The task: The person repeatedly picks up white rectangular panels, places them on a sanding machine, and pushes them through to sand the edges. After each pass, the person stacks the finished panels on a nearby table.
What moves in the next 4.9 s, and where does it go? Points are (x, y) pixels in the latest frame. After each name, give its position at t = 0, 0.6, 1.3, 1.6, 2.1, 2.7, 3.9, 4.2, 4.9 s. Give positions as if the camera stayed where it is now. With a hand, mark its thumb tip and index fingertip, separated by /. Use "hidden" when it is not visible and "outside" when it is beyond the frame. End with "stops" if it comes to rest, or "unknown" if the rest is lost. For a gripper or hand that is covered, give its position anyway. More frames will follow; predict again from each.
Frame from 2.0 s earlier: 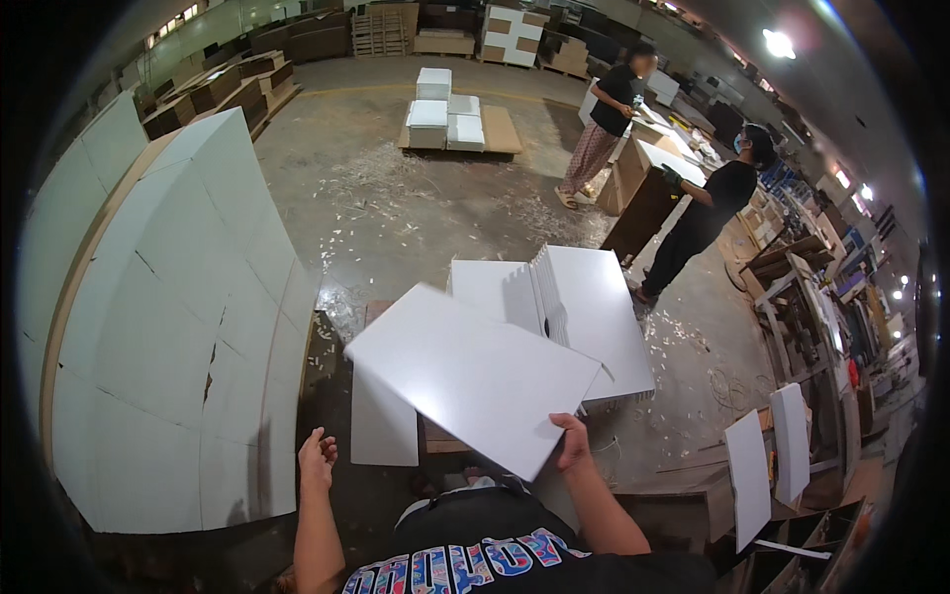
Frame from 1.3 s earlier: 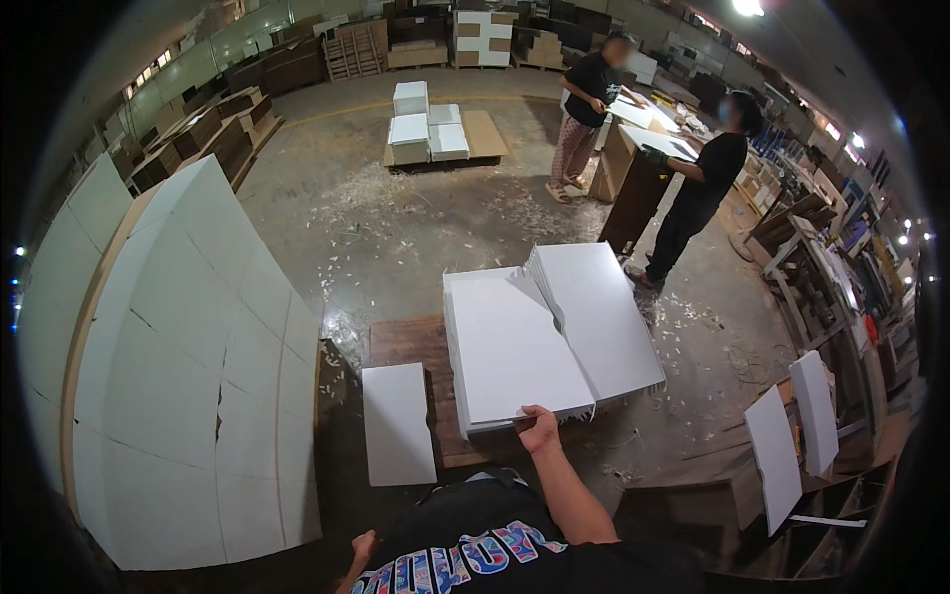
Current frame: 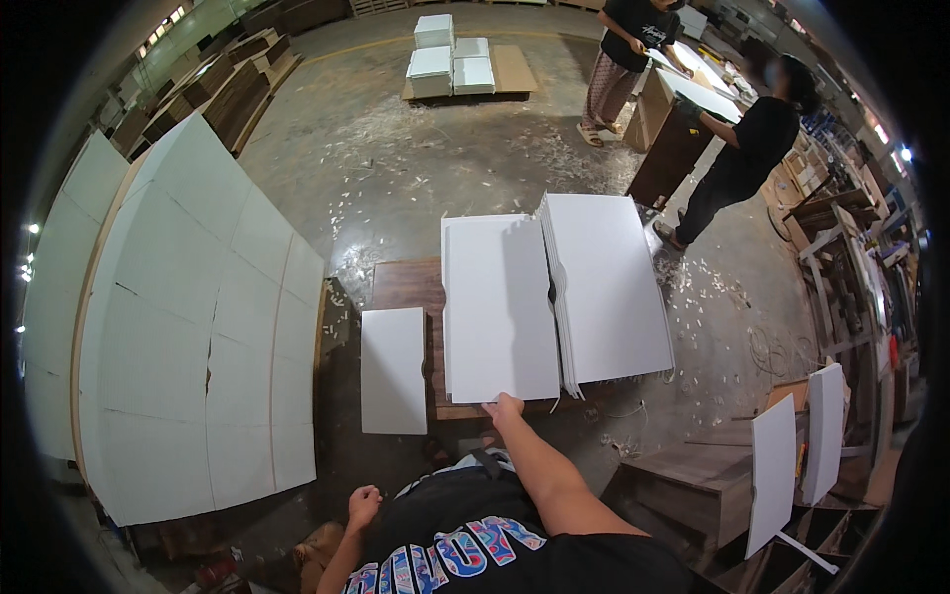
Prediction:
white notched rectangular panel: (393, 371) (393, 371) (393, 371) (393, 371) (393, 371) (395, 380) (362, 381) (323, 418) (383, 574)
left hand: (376, 488)/(377, 488) (381, 490)/(379, 489) (399, 516)/(397, 517) (401, 527)/(399, 526) (368, 473)/(372, 476) (383, 436)/(368, 434) (395, 412)/(410, 420) (333, 493)/(340, 474) outside
right hand: (497, 393)/(498, 390) (499, 387)/(501, 382) (511, 387)/(510, 382) (513, 407)/(514, 397) (452, 428)/(453, 425) (440, 426)/(444, 423) (396, 399)/(402, 403) (397, 372)/(394, 370) (316, 489)/(322, 483)

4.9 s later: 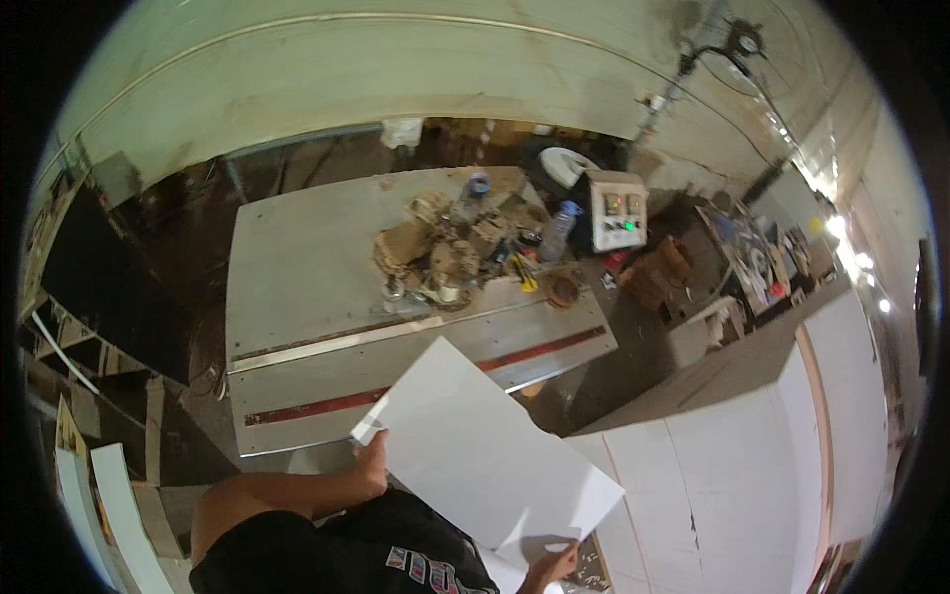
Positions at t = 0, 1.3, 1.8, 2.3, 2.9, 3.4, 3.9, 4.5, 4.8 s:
white notched rectangular panel: (482, 453) (387, 380) (387, 376) (390, 377) (387, 377) (384, 373) (438, 383) (489, 374) (470, 372)
left hand: (386, 430)/(391, 433) (292, 401)/(277, 388) (291, 396)/(271, 383) (302, 400)/(278, 391) (302, 401)/(279, 392) (307, 407)/(285, 394) (358, 416)/(332, 404) (420, 402)/(395, 396) (388, 395)/(370, 395)
right hand: (573, 542)/(567, 538) (504, 414)/(496, 420) (493, 395)/(493, 403) (498, 380)/(501, 388) (501, 385)/(491, 390) (495, 390)/(487, 396) (534, 412)/(553, 391) (583, 390)/(593, 369) (565, 388)/(579, 364)

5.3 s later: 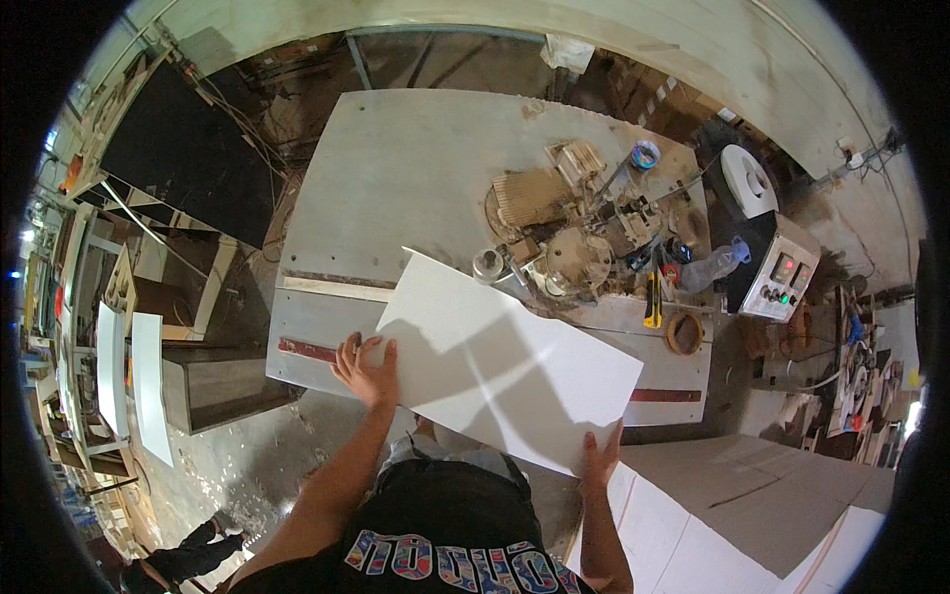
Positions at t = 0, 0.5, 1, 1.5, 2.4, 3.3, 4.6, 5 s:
white notched rectangular panel: (505, 361) (460, 342) (432, 334) (398, 326) (348, 314) (417, 306) (390, 340) (361, 333)
left hand: (392, 345)/(376, 339) (468, 391)/(444, 366) (429, 362)/(414, 353) (370, 343)/(343, 329) (261, 304)/(258, 315) (286, 294)/(304, 279) (259, 280)/(271, 275) (264, 281)/(276, 280)
right hand: (589, 436)/(622, 419) (546, 423)/(584, 406) (495, 443)/(513, 393) (473, 435)/(480, 382) (425, 396)/(438, 345) (636, 337)/(618, 310) (610, 302)/(598, 288) (461, 337)/(468, 323)

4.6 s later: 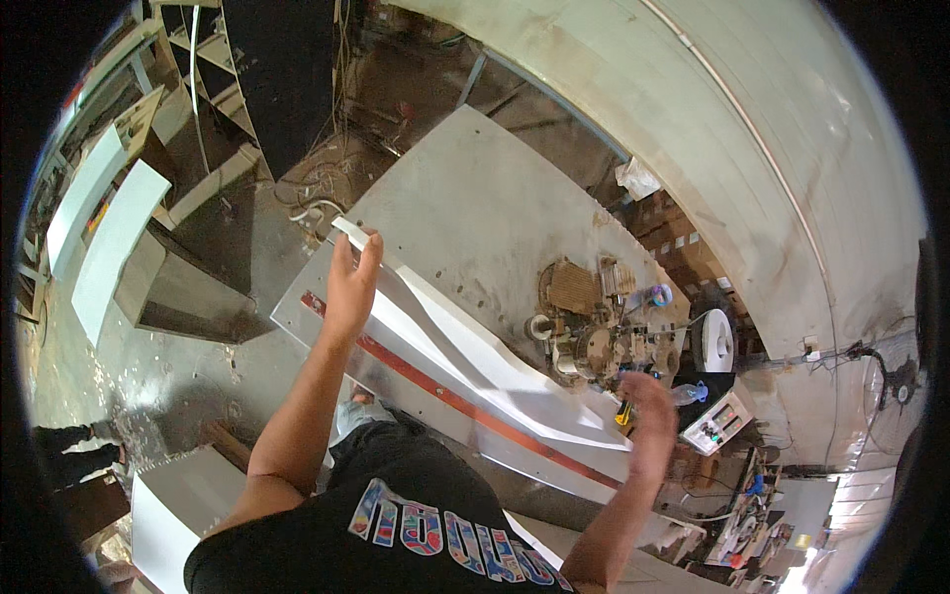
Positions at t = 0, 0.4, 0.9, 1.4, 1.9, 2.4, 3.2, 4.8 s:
white notched rectangular panel: (472, 356) (450, 339) (433, 328) (431, 327) (434, 330) (443, 331) (431, 324) (437, 329)
left hand: (373, 236)/(374, 236) (378, 240)/(376, 244) (375, 249)/(372, 247) (373, 250)/(369, 248) (373, 244)/(355, 231) (375, 241)/(360, 229) (376, 247)/(357, 228) (377, 239)/(371, 230)
right hand: (646, 395)/(634, 382) (534, 379)/(530, 369) (505, 374)/(494, 353) (491, 365)/(485, 351) (503, 373)/(505, 363) (525, 379)/(524, 374) (507, 369)/(516, 367) (500, 367)/(500, 351)

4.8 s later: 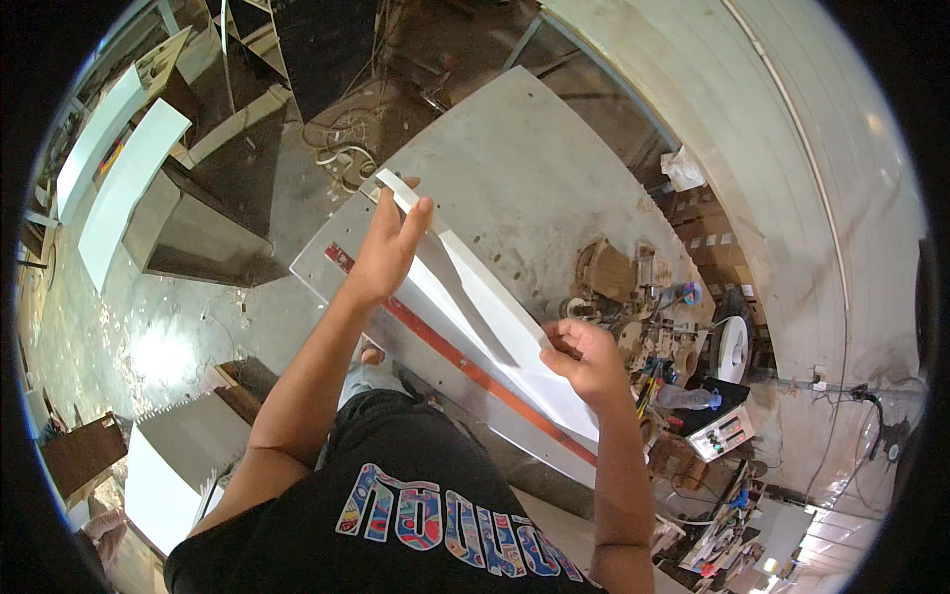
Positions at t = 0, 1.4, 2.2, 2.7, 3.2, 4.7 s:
white notched rectangular panel: (478, 304) (481, 314) (506, 339) (485, 346) (531, 362) (287, 589)
left hand: (424, 198)/(414, 186) (419, 197)/(410, 179) (382, 170)/(395, 173) (371, 226)/(367, 197) (459, 174)/(454, 160) outside
right hand: (539, 353)/(539, 334) (566, 379)/(560, 363) (519, 429)/(532, 420) (547, 422)/(569, 422) (545, 486)/(558, 486) (280, 572)/(288, 566)

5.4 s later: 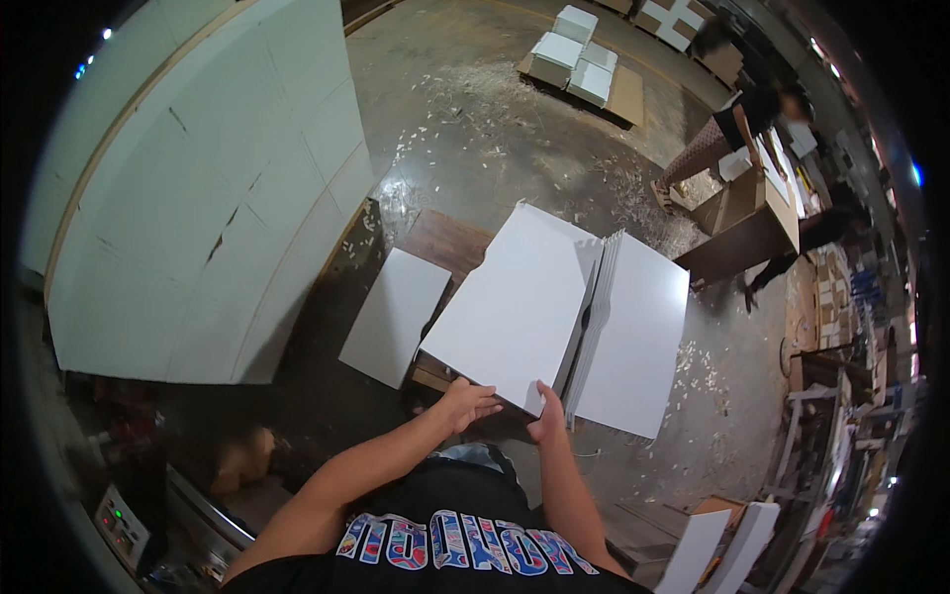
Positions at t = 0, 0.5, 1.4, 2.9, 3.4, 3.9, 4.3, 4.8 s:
white notched rectangular panel: (512, 307) (520, 311) (518, 310) (499, 287) stops
white notched rectangular panel: (395, 316) (395, 316) (395, 316) (395, 316) (394, 322) (400, 324) (383, 315) (344, 327)
left hand: (493, 387)/(494, 379) (491, 408)/(489, 403) (454, 371)/(451, 360) (363, 398)/(352, 395) (360, 374)/(352, 368) (367, 370)/(358, 377) (354, 352)/(357, 362) (350, 355)/(356, 368)
right hand: (539, 382)/(529, 381) (530, 422)/(525, 424) (531, 403)/(529, 408) (432, 423)/(436, 421) (406, 434)/(412, 437) (406, 437)/(411, 442) (399, 425)/(402, 427) (367, 344)/(362, 351)

